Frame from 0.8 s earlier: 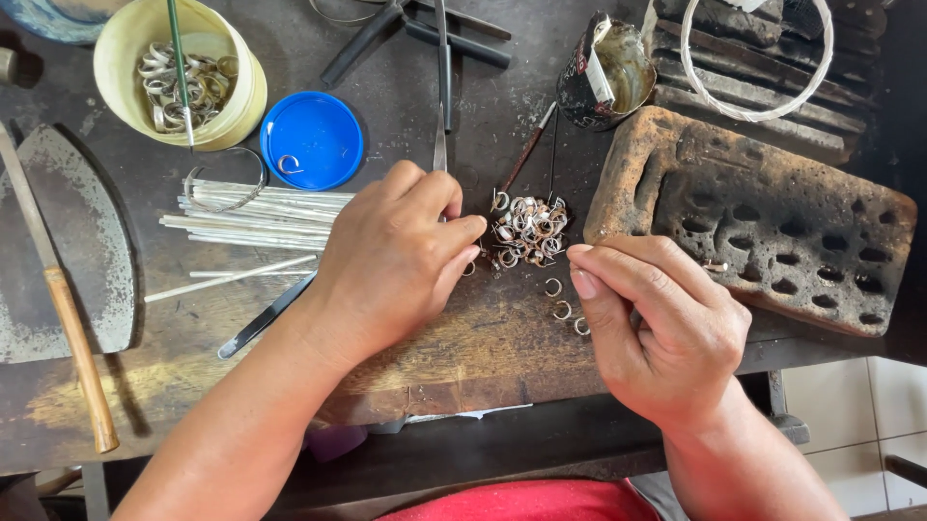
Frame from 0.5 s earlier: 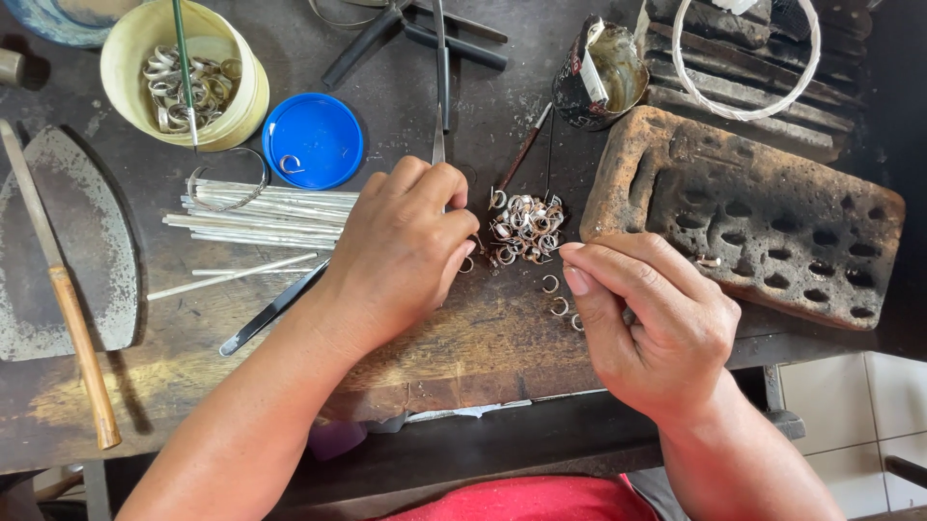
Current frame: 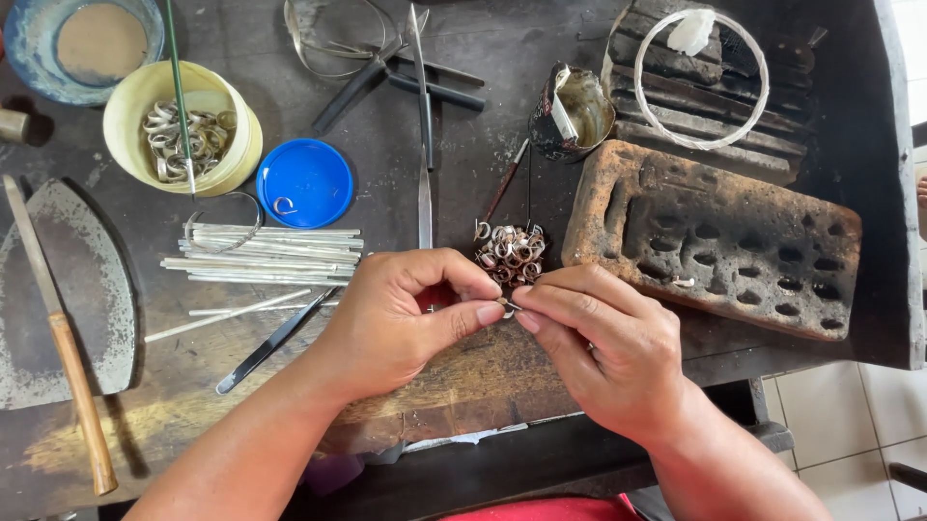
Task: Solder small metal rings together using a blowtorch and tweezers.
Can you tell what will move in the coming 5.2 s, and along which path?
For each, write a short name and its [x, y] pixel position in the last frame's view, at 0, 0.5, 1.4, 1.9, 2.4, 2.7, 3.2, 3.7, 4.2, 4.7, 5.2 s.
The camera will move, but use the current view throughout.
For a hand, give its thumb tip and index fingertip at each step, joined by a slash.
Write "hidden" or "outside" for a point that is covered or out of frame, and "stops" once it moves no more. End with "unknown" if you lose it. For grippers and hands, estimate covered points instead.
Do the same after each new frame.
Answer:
small open silver ring: [505, 308] [516, 314] [571, 443] [552, 377] [533, 314] [530, 322] [523, 320] [514, 324] [301, 188] [331, 196] [331, 196]
short thin metal wire: [514, 305] hidden hidden hidden [533, 321] [533, 317] [532, 311] [518, 317] hidden hidden hidden
left hand: [502, 313]/[497, 302] [517, 312]/[503, 307] [540, 449]/[564, 429] [554, 433]/[564, 421] [516, 330]/[522, 313] [508, 334]/[520, 322] [513, 327]/[512, 312] [507, 340]/[507, 317] [301, 199]/[282, 196] [451, 324]/[445, 296] [507, 328]/[505, 338]
right hand: [523, 312]/[519, 296] [531, 305]/[529, 309] [599, 465]/[582, 429] [574, 443]/[572, 413] [537, 326]/[529, 308] [545, 323]/[526, 313] [539, 314]/[533, 306] [534, 318]/[524, 317] [549, 286]/[539, 277] [552, 282]/[539, 279] [508, 336]/[504, 311]

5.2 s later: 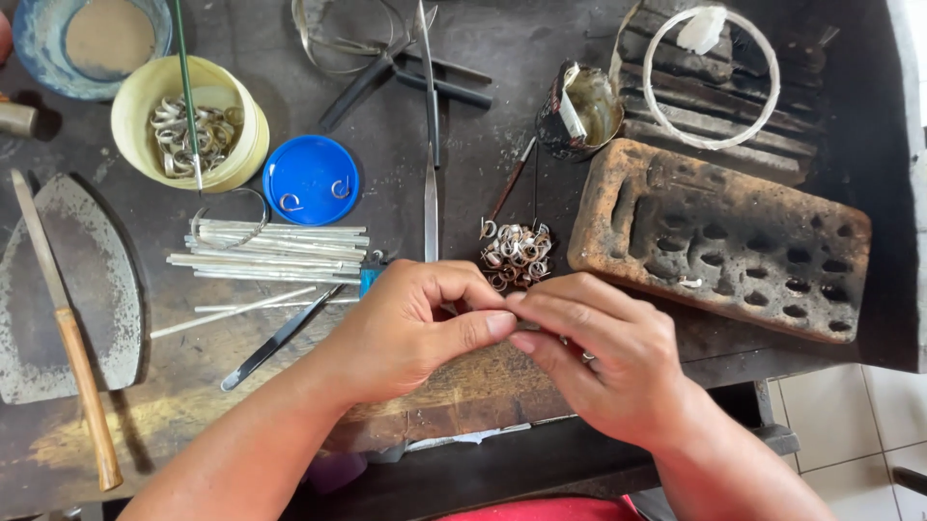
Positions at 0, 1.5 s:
left hand: [513, 324]/[510, 334] [507, 318]/[510, 306]
right hand: [515, 332]/[511, 307] [545, 309]/[532, 298]

